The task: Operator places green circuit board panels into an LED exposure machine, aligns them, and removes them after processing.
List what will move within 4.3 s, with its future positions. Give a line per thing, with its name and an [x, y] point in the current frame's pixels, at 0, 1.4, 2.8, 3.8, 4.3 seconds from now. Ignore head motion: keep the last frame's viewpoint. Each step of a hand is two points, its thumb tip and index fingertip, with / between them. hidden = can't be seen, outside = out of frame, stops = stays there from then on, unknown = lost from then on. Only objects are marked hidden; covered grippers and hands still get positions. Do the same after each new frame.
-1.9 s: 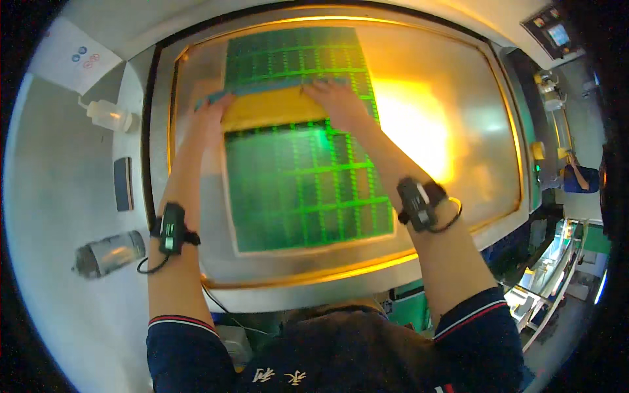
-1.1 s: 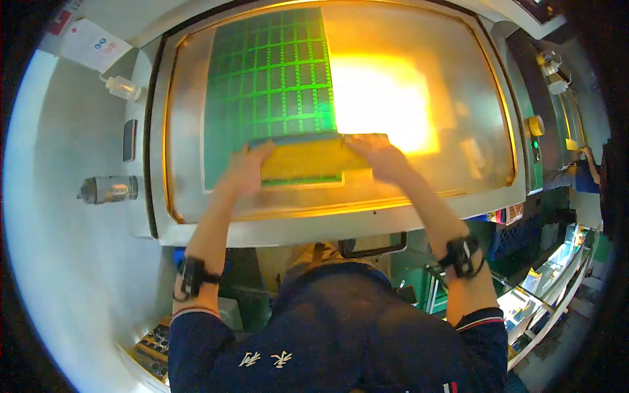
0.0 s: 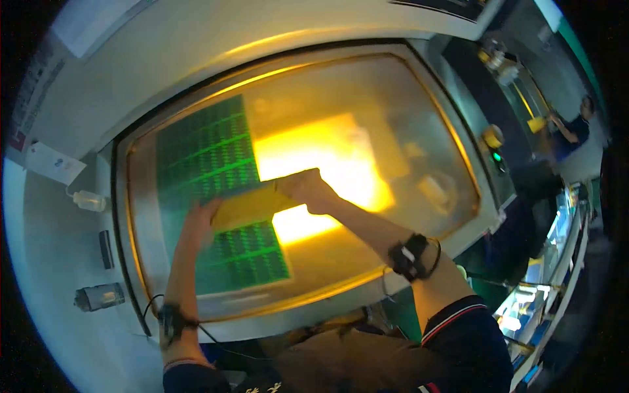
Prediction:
yellow squeegee block: [258, 203] [272, 302] [259, 261] [303, 262] [291, 278]
left hand: [216, 220]/[217, 203] [232, 324]/[237, 298] [215, 273]/[220, 246] [273, 289]/[276, 267] [277, 273]/[299, 270]
right hand: [304, 198]/[283, 186] [331, 302]/[309, 279] [310, 256]/[277, 244] [382, 342]/[378, 342] [412, 364]/[412, 360]

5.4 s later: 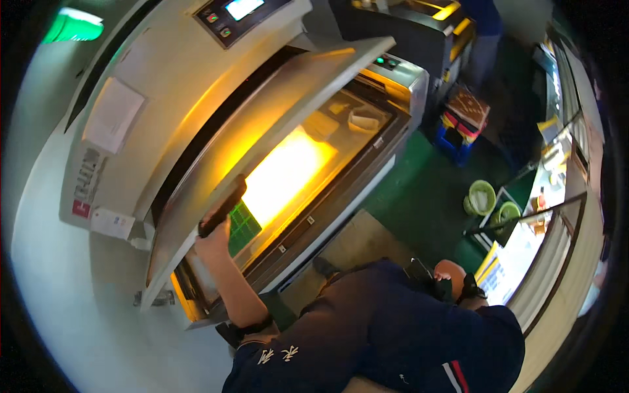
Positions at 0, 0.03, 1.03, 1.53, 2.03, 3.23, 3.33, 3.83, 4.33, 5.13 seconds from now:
green circuit board panel: [239, 224] [239, 224] [239, 224] [239, 224] [217, 228] [311, 320] [343, 353] outside outside hidden
exposure frame with clear lid and black handle: [251, 152] [251, 147] [183, 129] [175, 179] stops
left hand: [197, 228]/[202, 222] [194, 227]/[198, 220] [133, 184]/[143, 169] [169, 195]/[174, 179] [234, 267]/[222, 264] [278, 264]/[283, 267] [307, 279]/[310, 281] [328, 314]/[335, 303] [273, 274]/[279, 274] [270, 274]/[271, 276]
right hand: [435, 276]/[436, 277] [436, 276]/[436, 278] [438, 263]/[440, 265] [371, 211]/[371, 217] [279, 209]/[285, 211] [349, 354]/[355, 350] [354, 380]/[358, 374] [326, 384]/[328, 376] [360, 374]/[360, 366] [365, 322]/[366, 323]

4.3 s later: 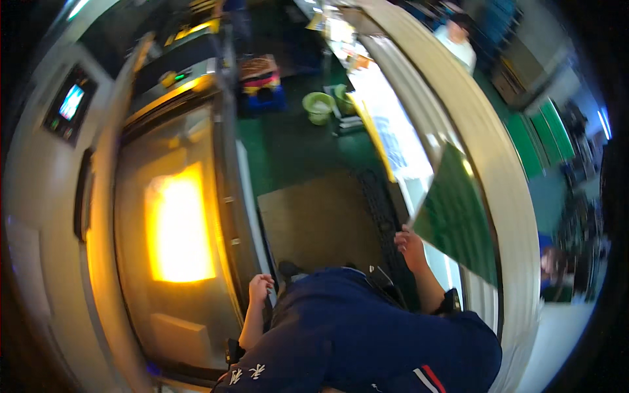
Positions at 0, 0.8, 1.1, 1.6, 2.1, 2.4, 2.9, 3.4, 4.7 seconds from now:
white patterned circuit board panel: hidden hidden hidden hidden hidden [562, 262] [515, 260] [501, 261] [225, 252]
left hand: [266, 280]/[269, 275] [263, 283]/[266, 283] [292, 304]/[294, 303] [277, 309]/[279, 309] [279, 317]/[283, 318] [275, 314]/[279, 317] [289, 303]/[291, 306] [309, 269]/[312, 272] [245, 286]/[242, 277]
right hand: [410, 230]/[401, 229] [360, 228]/[361, 228] [356, 228]/[357, 229] [366, 251]/[369, 252] [365, 290]/[364, 294] [369, 287]/[366, 289] [468, 263]/[473, 246] [437, 281]/[442, 259] [371, 238]/[363, 234]

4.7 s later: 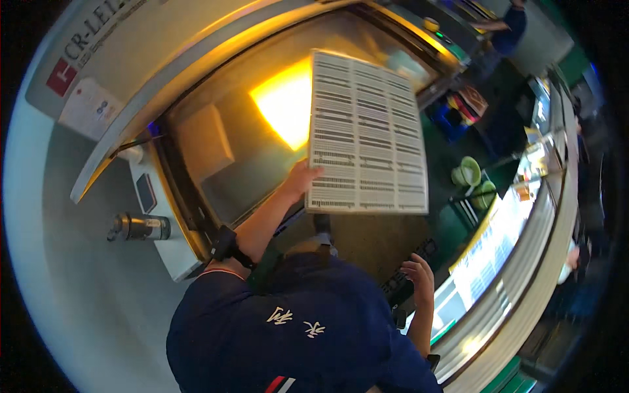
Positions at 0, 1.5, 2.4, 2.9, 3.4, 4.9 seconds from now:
yellow squeegee block: [331, 139] [331, 139] [331, 139] [330, 152] [421, 164] [216, 88]
white patterned circuit board panel: [366, 136] [256, 113] stops
exposure frame with clear lid and black handle: [211, 54] [304, 105] [310, 121] [289, 114] stops
left hand: [324, 171]/[327, 165] [353, 172]/[351, 167] [309, 157]/[295, 138] [308, 159]/[293, 140] unknown
right hand: [418, 263]/[413, 255] [386, 170]/[389, 163] [376, 165]/[371, 157] [372, 164]/[371, 159] [445, 204]/[441, 203] [247, 70]/[231, 67]

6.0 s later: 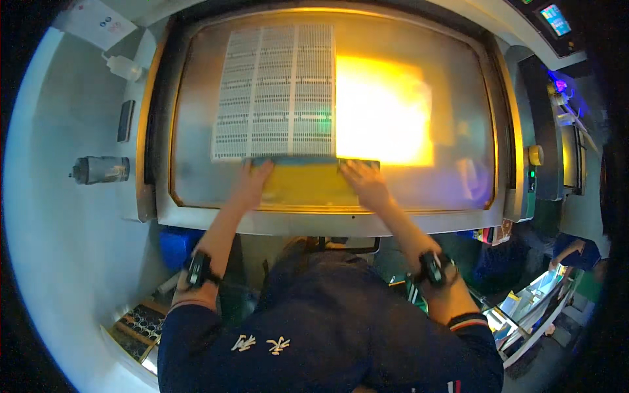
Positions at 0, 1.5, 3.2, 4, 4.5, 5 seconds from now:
yellow squeegee block: [311, 181] [344, 189] [304, 33] [281, 138] [317, 173] [317, 181]
left hand: [257, 184]/[270, 164] [285, 212]/[294, 189] [269, 51]/[279, 31] [233, 156]/[249, 135] [271, 185]/[288, 172] [288, 196]/[291, 176]
right hand: [358, 188]/[344, 166] [410, 189]/[406, 169] [355, 45]/[340, 31] [327, 158]/[312, 133] [381, 243]/[377, 239] [358, 304]/[357, 305]

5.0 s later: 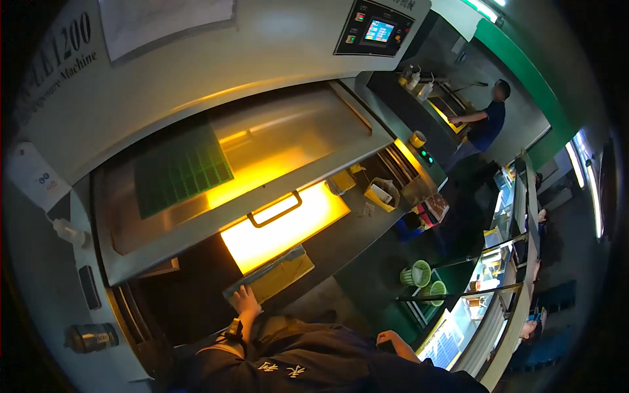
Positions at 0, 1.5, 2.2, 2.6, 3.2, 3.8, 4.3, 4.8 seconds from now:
yellow squeegee block: [271, 277] hidden hidden hidden hidden [299, 358] [299, 358] hidden
green circuit board panel: [183, 171] [183, 171] [215, 225] [222, 237] [386, 345] outside outside outside
exposure frame with clear lid and black handle: [241, 172] [268, 170] [190, 158] stops
left hand: [256, 302]/[248, 286] [279, 278]/[319, 253] [202, 315]/[176, 298] [204, 323]/[176, 304] [242, 342]/[239, 319] [286, 379]/[288, 378] [255, 340]/[251, 338] [260, 345]/[258, 345]
right hand: [374, 342]/[374, 344] [385, 322]/[388, 324] [279, 247]/[288, 250] [279, 259]/[285, 262] outside outside outside unknown

